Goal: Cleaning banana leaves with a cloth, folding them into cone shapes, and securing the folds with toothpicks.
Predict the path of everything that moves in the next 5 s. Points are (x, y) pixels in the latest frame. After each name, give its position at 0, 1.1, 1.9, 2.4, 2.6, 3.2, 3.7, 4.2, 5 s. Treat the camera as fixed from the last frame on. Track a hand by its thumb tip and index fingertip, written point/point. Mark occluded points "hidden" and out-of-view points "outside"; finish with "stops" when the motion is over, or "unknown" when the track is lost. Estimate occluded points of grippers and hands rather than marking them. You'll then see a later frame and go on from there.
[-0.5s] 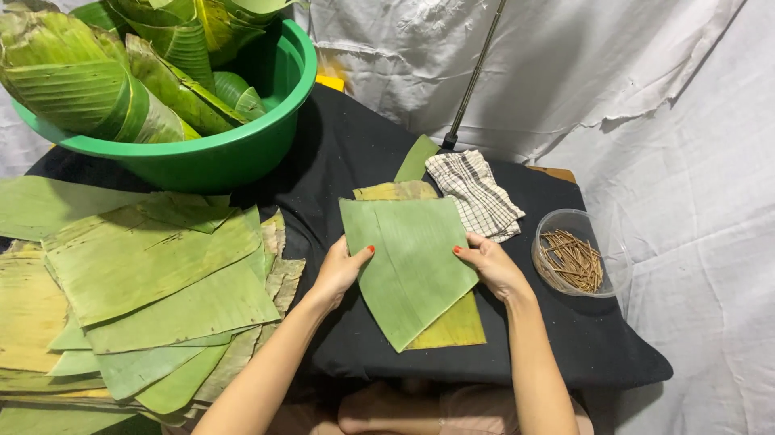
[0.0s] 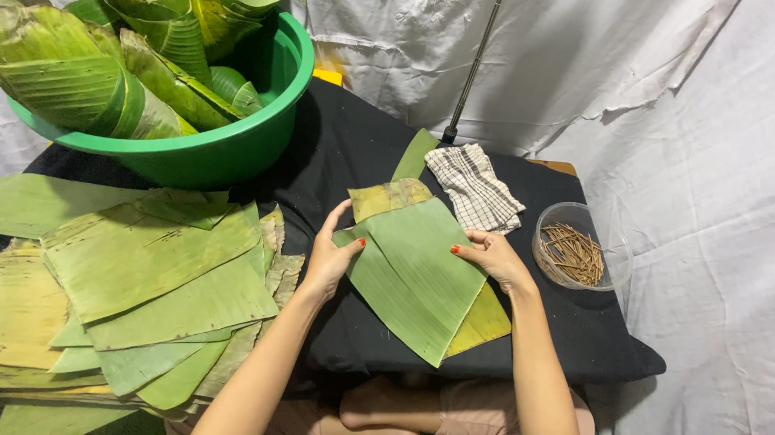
pale green banana leaf piece: (414, 275) (408, 256) (406, 248) (411, 267) (410, 269) (432, 260) (427, 284) (437, 273) (439, 250)
yellowish banana leaf piece: (466, 312) (450, 240) (460, 285) (479, 299) (485, 300) (487, 298) (497, 293) (493, 295) (518, 302)
left hand: (362, 240)/(349, 200) (340, 253)/(336, 233) (355, 205)/(348, 196) (375, 239)/(354, 214) (370, 251)/(359, 224) (353, 250)/(378, 225) (376, 291)/(392, 283) (376, 276)/(390, 271) (347, 239)/(374, 196)
right hand: (454, 250)/(455, 240) (474, 253)/(465, 239) (477, 265)/(471, 242) (483, 262)/(465, 241) (476, 249)/(466, 239) (473, 257)/(469, 255) (468, 256)/(473, 262) (471, 256)/(466, 256) (490, 252)/(487, 247)

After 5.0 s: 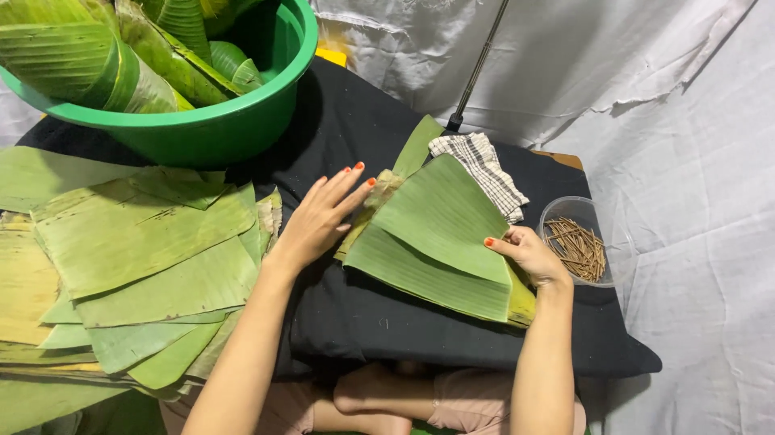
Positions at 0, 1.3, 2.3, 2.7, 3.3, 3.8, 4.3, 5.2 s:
pale green banana leaf piece: (438, 239) (406, 231) (385, 232) (365, 219) (366, 214) (368, 203) (378, 220) (393, 221)
yellowish banana leaf piece: (515, 294) (406, 256) (405, 265) (420, 283) (418, 266) (412, 235) (395, 232) (413, 225)
left hand: (346, 225)/(375, 181) (393, 242)/(387, 246) (396, 247)/(389, 256) (400, 236)/(402, 251) (399, 239)/(404, 247) (388, 232)/(381, 244) (378, 222)/(382, 233) (361, 216)/(370, 224)
right hand: (490, 243)/(487, 238) (446, 255)/(442, 246) (423, 244)/(423, 241) (401, 247)/(411, 210) (424, 296)/(426, 220) (419, 271)/(426, 212) (403, 257)/(414, 214) (406, 261)/(425, 229)

